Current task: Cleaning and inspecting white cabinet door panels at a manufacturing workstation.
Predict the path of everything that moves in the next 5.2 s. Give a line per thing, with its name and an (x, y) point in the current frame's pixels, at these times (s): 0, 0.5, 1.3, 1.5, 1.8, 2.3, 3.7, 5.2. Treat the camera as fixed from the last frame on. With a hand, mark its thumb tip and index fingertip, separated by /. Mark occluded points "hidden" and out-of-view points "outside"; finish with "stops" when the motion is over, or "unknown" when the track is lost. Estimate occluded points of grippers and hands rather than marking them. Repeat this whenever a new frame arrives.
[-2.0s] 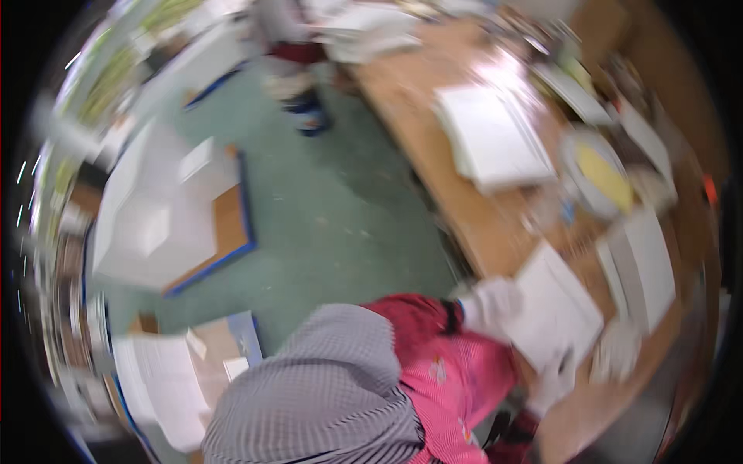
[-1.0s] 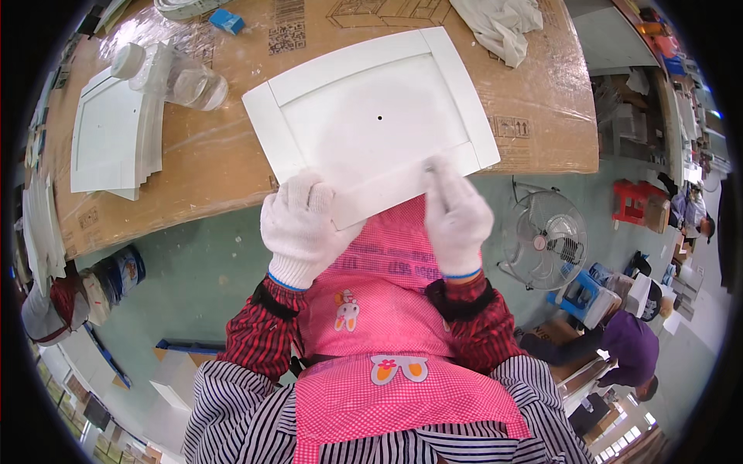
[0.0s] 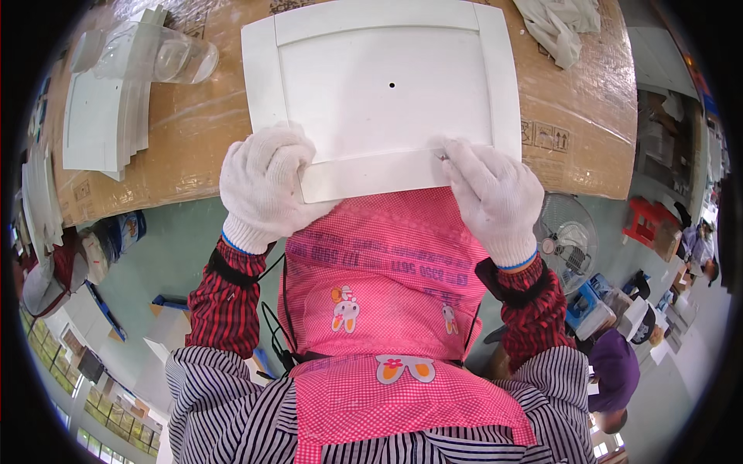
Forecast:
white cabinet door panel: (392, 86) (387, 88) (389, 91) (390, 91) (391, 93) (390, 94) (395, 95) (403, 98)
small metal scraper blade: (442, 155) (439, 159) (442, 169) (445, 172) (441, 179) (443, 168) (435, 157) (437, 174)
left hand: (334, 182)/(307, 157) (330, 188)/(304, 163) (337, 189)/(308, 163) (336, 191)/(307, 165) (337, 194)/(308, 166) (337, 196)/(308, 168) (339, 195)/(313, 168) (344, 194)/(318, 171)
right hand: (451, 167)/(450, 145) (449, 176)/(445, 152) (449, 181)/(443, 156) (448, 176)/(444, 154) (449, 185)/(442, 159) (452, 178)/(445, 154) (443, 174)/(437, 148) (426, 188)/(428, 162)

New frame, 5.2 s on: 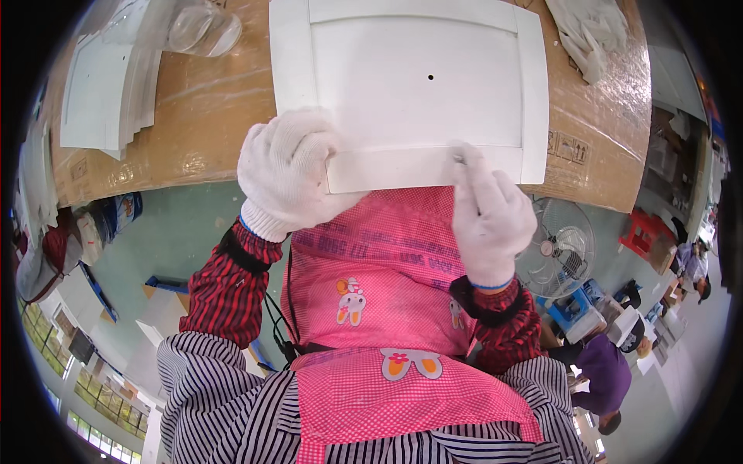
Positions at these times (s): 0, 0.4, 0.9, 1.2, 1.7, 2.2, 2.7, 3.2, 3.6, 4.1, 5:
white cabinet door panel: (431, 78) (435, 77) (437, 78) (439, 78) (440, 76) (439, 76) (444, 78) (433, 75) (432, 78) (427, 80) (501, 74)
small metal scraper blade: (459, 158) (419, 155) (409, 152) (376, 159) (357, 165) (338, 171) (403, 161) (513, 161) (568, 168) (523, 173) (595, 123)
left hand: (359, 172)/(337, 145) (363, 169)/(339, 146) (362, 168)/(345, 143) (361, 166)/(346, 145) (352, 167)/(346, 146) (337, 169)/(329, 138) (349, 171)/(338, 139) (334, 185)/(330, 140) (390, 194)/(385, 136) (466, 184)/(462, 144) (414, 117)/(446, 76)
right hand: (446, 171)/(451, 145) (428, 167)/(429, 141) (402, 167)/(402, 140) (392, 175)/(386, 146) (379, 177)/(375, 151) (354, 191)/(350, 164) (397, 174)/(395, 147) (496, 169)/(505, 150) (553, 173)/(558, 164) (535, 183)/(540, 167) (596, 136)/(599, 123)

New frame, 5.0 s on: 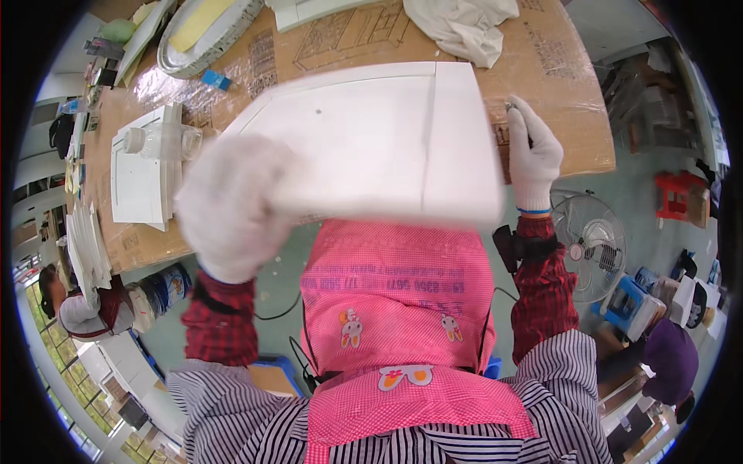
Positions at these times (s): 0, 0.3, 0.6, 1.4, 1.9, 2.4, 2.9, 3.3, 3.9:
white cabinet door panel: (331, 122) (379, 81) (339, 109) (368, 107) (375, 106) (378, 106) (381, 105) stops
small metal scraper blade: (510, 104) (521, 100) (491, 95) (464, 88) hidden hidden hidden hidden (424, 134)
left hand: (293, 172)/(283, 145) (320, 36)/(291, 33) (298, 108)/(293, 79) (339, 204)/(371, 231) (345, 195)/(385, 218) (330, 205)/(393, 209) (331, 207)/(397, 216) (327, 203)/(392, 206) (332, 199)/(401, 214)
right hand: (514, 116)/(515, 102) (514, 110)/(513, 100) (494, 104)/(499, 93) (474, 102)/(471, 88) (464, 122)/(453, 106) (450, 146)/(438, 129) (458, 137)/(448, 120) (423, 162)/(414, 153) (427, 168)/(413, 150)

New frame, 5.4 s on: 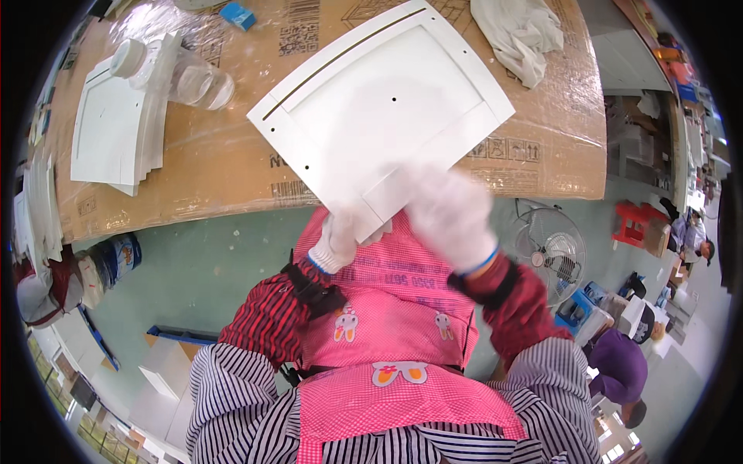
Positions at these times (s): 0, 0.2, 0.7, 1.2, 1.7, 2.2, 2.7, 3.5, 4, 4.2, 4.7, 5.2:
white cabinet door panel: (394, 100) (400, 99) (395, 99) (398, 96) (403, 94) (403, 94) (395, 96) (448, 117) (447, 118) (450, 117) (454, 121) (456, 121)
small metal scraper blade: hidden hidden hidden hidden (476, 120) (451, 173) (424, 229) hidden hidden hidden hidden hidden
left hand: (334, 195)/(386, 212) (336, 195)/(388, 218) (338, 198)/(386, 221) (341, 196)/(387, 219) (336, 191)/(391, 221) (298, 180)/(381, 210) (329, 81)/(295, 57) (405, 92)/(395, 46) (395, 83)/(397, 48) (396, 83)/(402, 49) (396, 82)/(404, 49) (404, 84)/(405, 48)
right hand: (439, 168)/(433, 159) (474, 137)/(471, 124) (422, 188)/(408, 179) (464, 134)/(456, 118) (472, 152)/(466, 133) (405, 211)/(391, 191) (428, 243)/(428, 228) (526, 186)/(524, 173) (449, 240)/(434, 223) (521, 191)/(516, 172) (465, 238)/(460, 228) (510, 211)/(510, 195)

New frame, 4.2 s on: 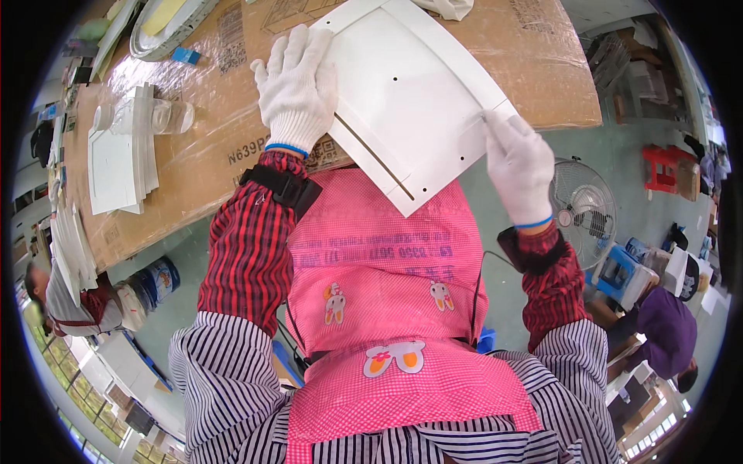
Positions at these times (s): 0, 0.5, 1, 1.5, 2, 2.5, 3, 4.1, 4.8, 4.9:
right hand: (492, 132)/(478, 113) (439, 194)/(428, 185) (484, 156)/(478, 138) (489, 152)/(481, 131) (443, 192)/(427, 178) (519, 116)/(518, 104) (514, 130)/(513, 117) (513, 133)/(510, 121) (493, 158)/(486, 143) (440, 200)/(424, 198)

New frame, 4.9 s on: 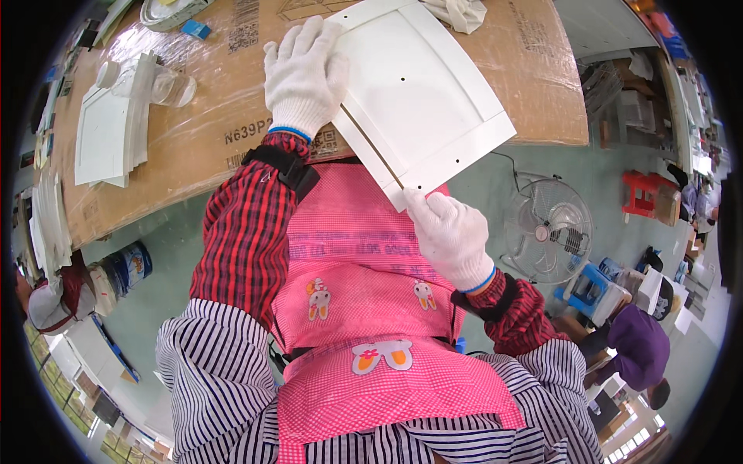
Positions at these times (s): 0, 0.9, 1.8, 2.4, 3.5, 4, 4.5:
white cabinet door panel: (403, 80) (407, 77) (407, 77) (407, 78) (392, 95) (441, 81) (443, 90)
small metal scraper blade: hidden hidden hidden hidden (483, 176) (533, 134) hidden
right hand: (431, 201)/(417, 197) (456, 187)/(453, 172) (456, 187)/(453, 172) (425, 215)/(420, 199) (481, 188)/(484, 177) (539, 145)/(543, 136) (502, 148)/(502, 130)

